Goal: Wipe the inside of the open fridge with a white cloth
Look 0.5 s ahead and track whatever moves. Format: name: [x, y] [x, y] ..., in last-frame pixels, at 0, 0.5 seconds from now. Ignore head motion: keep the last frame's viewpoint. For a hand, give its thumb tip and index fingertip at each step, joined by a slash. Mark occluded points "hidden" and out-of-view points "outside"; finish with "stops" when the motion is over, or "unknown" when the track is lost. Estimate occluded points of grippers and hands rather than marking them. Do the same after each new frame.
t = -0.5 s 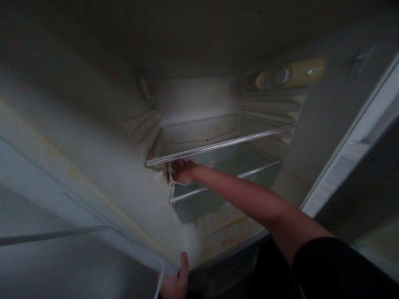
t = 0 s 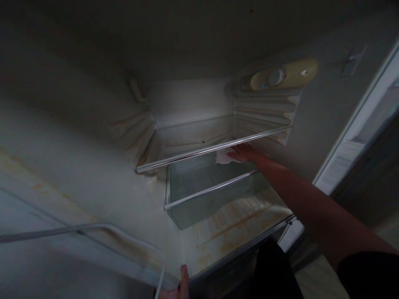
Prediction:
white cloth: [226, 155] [188, 177]
right hand: [228, 154]/[231, 146] [178, 180]/[182, 168]

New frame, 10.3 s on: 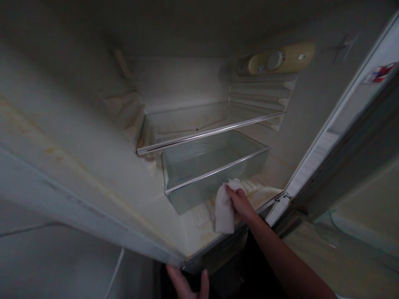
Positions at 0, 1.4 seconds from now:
white cloth: [226, 206] [261, 192]
left hand: [202, 269]/[170, 266] [185, 237]/[170, 238]
right hand: [228, 186]/[224, 189] [252, 190]/[257, 177]

